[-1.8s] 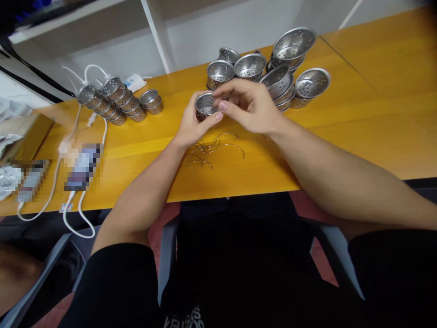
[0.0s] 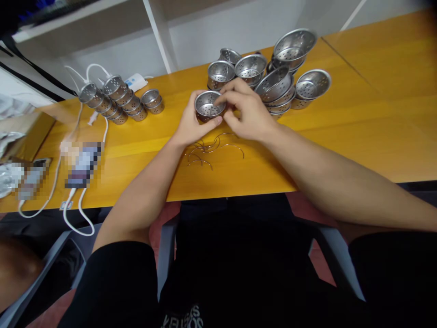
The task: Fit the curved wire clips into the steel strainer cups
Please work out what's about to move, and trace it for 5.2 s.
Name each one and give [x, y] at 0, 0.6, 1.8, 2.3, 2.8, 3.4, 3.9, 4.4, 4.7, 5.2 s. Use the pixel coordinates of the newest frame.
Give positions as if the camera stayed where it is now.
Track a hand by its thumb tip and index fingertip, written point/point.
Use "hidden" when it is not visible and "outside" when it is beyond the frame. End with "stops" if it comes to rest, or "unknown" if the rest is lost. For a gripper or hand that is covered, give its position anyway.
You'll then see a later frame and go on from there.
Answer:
perforated steel strainer cup: [210, 106] [226, 113] [233, 114] stops
perforated steel strainer cup: [152, 98] [152, 98] [167, 98] [166, 100] [176, 101] [199, 102] [194, 100] [198, 96] [204, 100] [209, 102]
curved wire clip: hidden hidden hidden hidden [207, 146] [203, 140] [205, 142] [223, 90] [225, 85] [224, 85]
left hand: [221, 121]/[210, 96] [221, 120]/[221, 106] [172, 109]/[165, 104] [177, 108]/[158, 97] unknown
right hand: [216, 115]/[211, 107] [208, 140]/[205, 149] [212, 138]/[207, 146] [216, 141]/[209, 143] [215, 149]/[214, 152] [219, 155]/[216, 155] [211, 140]/[211, 146] [223, 89]/[220, 95] [225, 92]/[214, 87] [228, 85]/[219, 84]

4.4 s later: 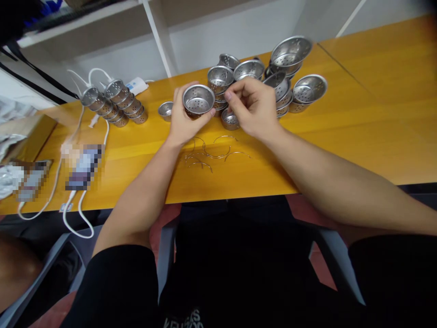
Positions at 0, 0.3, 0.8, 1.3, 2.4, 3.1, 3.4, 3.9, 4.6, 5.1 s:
perforated steel strainer cup: [198, 100] [203, 104] [208, 105] [215, 108] [214, 112] [213, 111] [212, 110] [208, 105] [210, 102] [210, 101]
curved wire clip: [223, 94] [224, 89] [223, 89] [222, 95] [218, 109] [217, 111] [216, 112] [213, 105] [215, 99] hidden
left hand: [219, 108]/[199, 87] [225, 112]/[203, 90] [227, 117]/[208, 93] [223, 134]/[211, 91] [222, 131]/[219, 98] [223, 128]/[219, 99] [221, 128]/[217, 99] [216, 124]/[204, 86] [218, 123]/[207, 90] [217, 114]/[205, 90]
right hand: [223, 93]/[220, 99] [224, 95]/[213, 91] [227, 89]/[218, 88] [216, 100]/[220, 99] [214, 114]/[226, 111] [218, 118]/[224, 112] [215, 119]/[222, 112] [213, 116]/[216, 111] [216, 113]/[216, 106] [228, 119]/[225, 118]

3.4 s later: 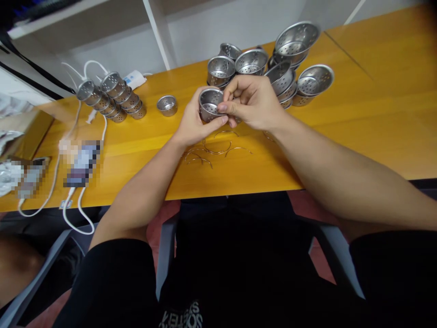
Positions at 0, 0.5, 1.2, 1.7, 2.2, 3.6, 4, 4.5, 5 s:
perforated steel strainer cup: [212, 104] [207, 98] [209, 96] [209, 94] [219, 101] [235, 104] stops
perforated steel strainer cup: [167, 106] [167, 106] [167, 106] [167, 106] [167, 106] [167, 106] [167, 106] [168, 103] [180, 99]
curved wire clip: [216, 106] [213, 98] [215, 92] hidden hidden hidden hidden hidden hidden
left hand: [221, 123]/[217, 92] [216, 119]/[203, 79] [218, 118]/[206, 83] [217, 108]/[204, 83] [221, 119]/[213, 90] [216, 125]/[224, 98] [213, 114]/[211, 102] [181, 104]/[163, 95] [190, 100]/[173, 84]
right hand: [214, 113]/[222, 105] [213, 110]/[216, 105] [216, 107]/[216, 99] [228, 113]/[225, 112] [236, 90]/[229, 94] [211, 129]/[204, 133] [213, 131]/[203, 127] [214, 148]/[213, 142] [227, 149]/[225, 152]

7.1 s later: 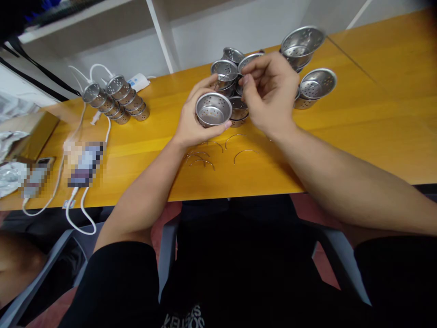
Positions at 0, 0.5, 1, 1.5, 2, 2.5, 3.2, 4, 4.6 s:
perforated steel strainer cup: [214, 110] [215, 112] [211, 102] [209, 95] [211, 101] [217, 102] [215, 106] [215, 107] [213, 104]
curved wire clip: [237, 76] [227, 92] [242, 76] [239, 74] [236, 76] [226, 89] [222, 104] [219, 108] [221, 97]
left hand: [230, 128]/[219, 95] [231, 129]/[220, 100] [231, 117]/[214, 85] [225, 110]/[207, 76] [227, 113]/[209, 84] [228, 128]/[212, 84] [224, 128]/[219, 93] [224, 124]/[219, 92] [223, 121]/[215, 90]
right hand: [240, 75]/[235, 75] [223, 96]/[220, 96] [230, 83]/[235, 76] [229, 75]/[227, 73] [212, 101]/[216, 75] [219, 98]/[222, 95] [224, 101]/[218, 103] [215, 116]/[228, 109] [219, 106]/[223, 95]

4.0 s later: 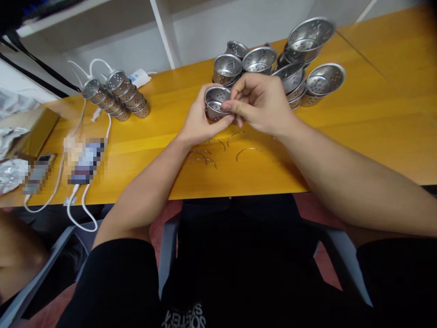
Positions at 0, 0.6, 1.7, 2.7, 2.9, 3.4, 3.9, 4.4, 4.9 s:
perforated steel strainer cup: [218, 103] [216, 100] [215, 95] [240, 87] [240, 88] [244, 90] [238, 88] [240, 90] [242, 94]
curved wire clip: [221, 105] [224, 93] hidden hidden hidden hidden hidden hidden hidden
left hand: [226, 122]/[221, 88] [226, 118]/[218, 86] [225, 115]/[213, 80] [239, 110]/[228, 79] [239, 111]/[230, 81] [241, 113]/[233, 81] [235, 105]/[230, 78] [237, 105]/[234, 83] [236, 106]/[236, 89]
right hand: [217, 113]/[231, 105] [221, 102]/[225, 91] [230, 92]/[231, 66] [206, 146]/[202, 152] stops

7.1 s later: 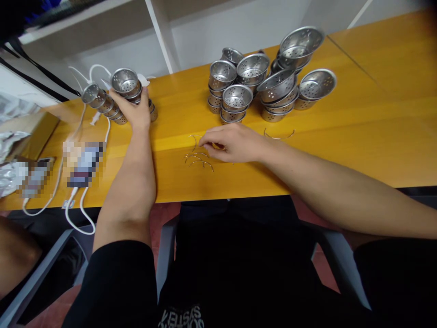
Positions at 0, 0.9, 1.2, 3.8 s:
stack of steel strainer cups: hidden [170, 105] [169, 102] [160, 99]
right hand: [206, 147]/[201, 152] [206, 137]/[203, 142] [207, 137]/[205, 142] [222, 148]/[216, 147]

